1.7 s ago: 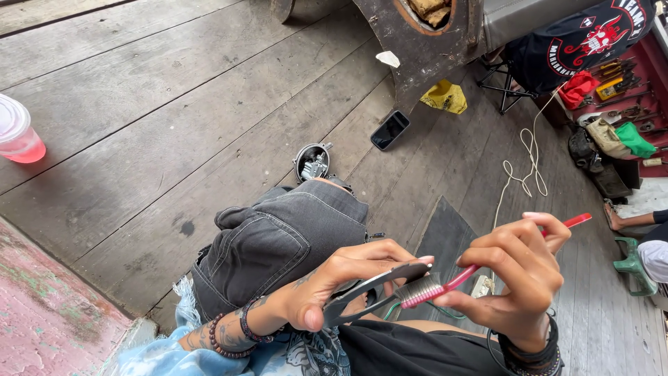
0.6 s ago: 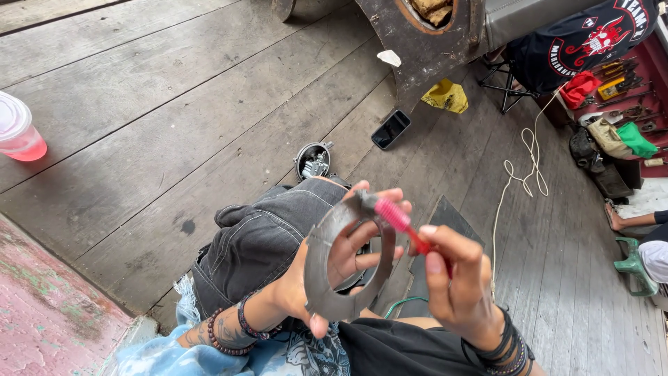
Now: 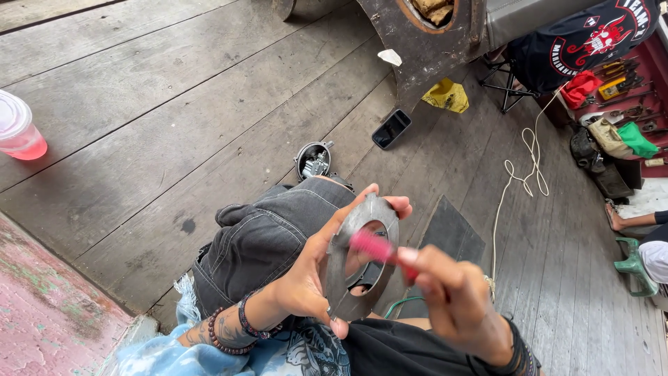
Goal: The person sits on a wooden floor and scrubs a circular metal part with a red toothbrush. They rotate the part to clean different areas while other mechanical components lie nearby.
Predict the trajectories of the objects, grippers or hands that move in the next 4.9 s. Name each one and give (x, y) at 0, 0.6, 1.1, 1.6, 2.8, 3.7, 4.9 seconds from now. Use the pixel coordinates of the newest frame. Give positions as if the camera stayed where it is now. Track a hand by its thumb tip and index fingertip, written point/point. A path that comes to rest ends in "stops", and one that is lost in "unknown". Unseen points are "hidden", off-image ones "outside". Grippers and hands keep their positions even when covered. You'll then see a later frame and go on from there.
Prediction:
flat gray metal ring plate: (362, 258) (362, 260) (364, 265) (363, 263) (479, 281) (452, 267) (431, 258)
red toothbrush: (407, 269) (424, 243) (425, 242) (425, 243) (551, 271) (544, 266) (543, 262)
left hand: (339, 336)/(374, 187) (335, 340)/(375, 191) (336, 341)/(378, 196) (336, 340)/(377, 196) (478, 266)/(488, 258) (425, 243)/(465, 255) (402, 238)/(442, 249)
right hand: (417, 277)/(411, 254) (428, 261)/(424, 235) (431, 260)/(429, 234) (432, 260)/(427, 232) (550, 250)/(547, 255) (503, 283)/(547, 267) (502, 279)/(543, 266)

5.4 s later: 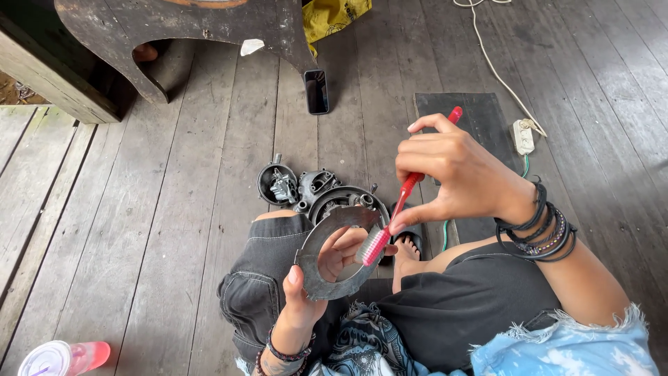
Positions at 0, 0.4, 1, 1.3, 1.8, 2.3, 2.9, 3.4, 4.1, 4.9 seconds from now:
flat gray metal ring plate: (340, 253) (342, 253) (343, 251) (341, 253) (342, 255) (339, 253) (341, 254) (345, 261) (356, 270) (356, 267)
red toothbrush: (410, 185) (404, 183) (413, 163) (417, 156) (406, 175) (403, 187) (424, 160) (433, 153) (443, 148) (438, 155)
left hand: (296, 268)/(352, 227) (299, 274)/(352, 226) (305, 275)/(357, 220) (301, 275)/(357, 225) (300, 278)/(356, 224) (297, 275)/(354, 225) (291, 265)/(354, 228) (296, 275)/(371, 241) (319, 298)/(375, 242) (321, 297)/(376, 240)
right hand: (394, 231)/(417, 182) (387, 228)/(412, 180) (394, 205)/(420, 167) (396, 199)/(422, 162) (389, 218)/(414, 177) (397, 195)/(401, 190) (384, 218)/(422, 174) (394, 215)/(427, 174) (393, 218)/(433, 172) (390, 222)/(429, 177)

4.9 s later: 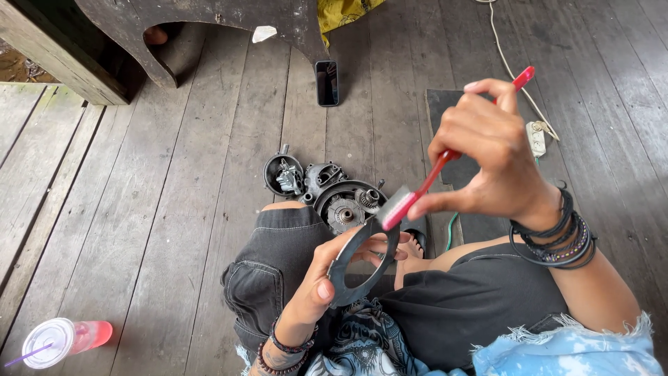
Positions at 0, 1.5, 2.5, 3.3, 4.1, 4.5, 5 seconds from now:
red toothbrush: (453, 150) (455, 154) (443, 175) (433, 186) (459, 158) (459, 154) (453, 167)
left hand: (328, 289)/(384, 235) (336, 296)/(384, 236) (340, 304)/(386, 228) (341, 307)/(387, 234) (344, 317)/(392, 236) (340, 319)/(384, 240) (336, 306)/(382, 237)
right hand: (400, 217)/(442, 173) (398, 222)/(437, 180) (392, 244)/(428, 197) (388, 255)/(420, 204) (405, 221)/(444, 179) (405, 223)/(442, 180) (398, 229)/(440, 190)

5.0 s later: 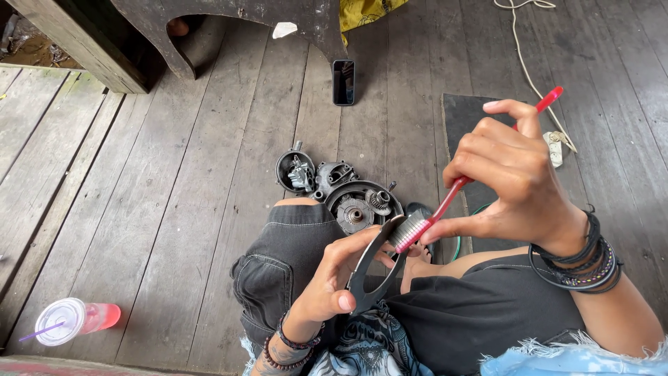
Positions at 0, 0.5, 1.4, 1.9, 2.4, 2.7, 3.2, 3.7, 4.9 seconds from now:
flat gray metal ring plate: (379, 265) (374, 265) (374, 265) (373, 270) (375, 263) (374, 263) (371, 264) (369, 264) (394, 280)
red toothbrush: (474, 170) (471, 165) (471, 167) (481, 158) (475, 166) (481, 162) (483, 160) (487, 152) (468, 196)
left hand: (350, 303)/(396, 237) (344, 300)/(396, 237) (343, 297)/(387, 229) (342, 310)/(393, 236) (344, 298)/(395, 227) (346, 297)/(399, 230) (342, 300)/(393, 229) (337, 299)/(392, 231) (376, 322)/(417, 245)
right hand: (414, 230)/(460, 193) (414, 225)/(458, 188) (411, 222)/(458, 187) (418, 216)/(465, 182) (417, 228)/(458, 190) (423, 220)/(464, 185) (428, 218)/(466, 183) (430, 211)/(469, 178) (420, 265)/(455, 217)

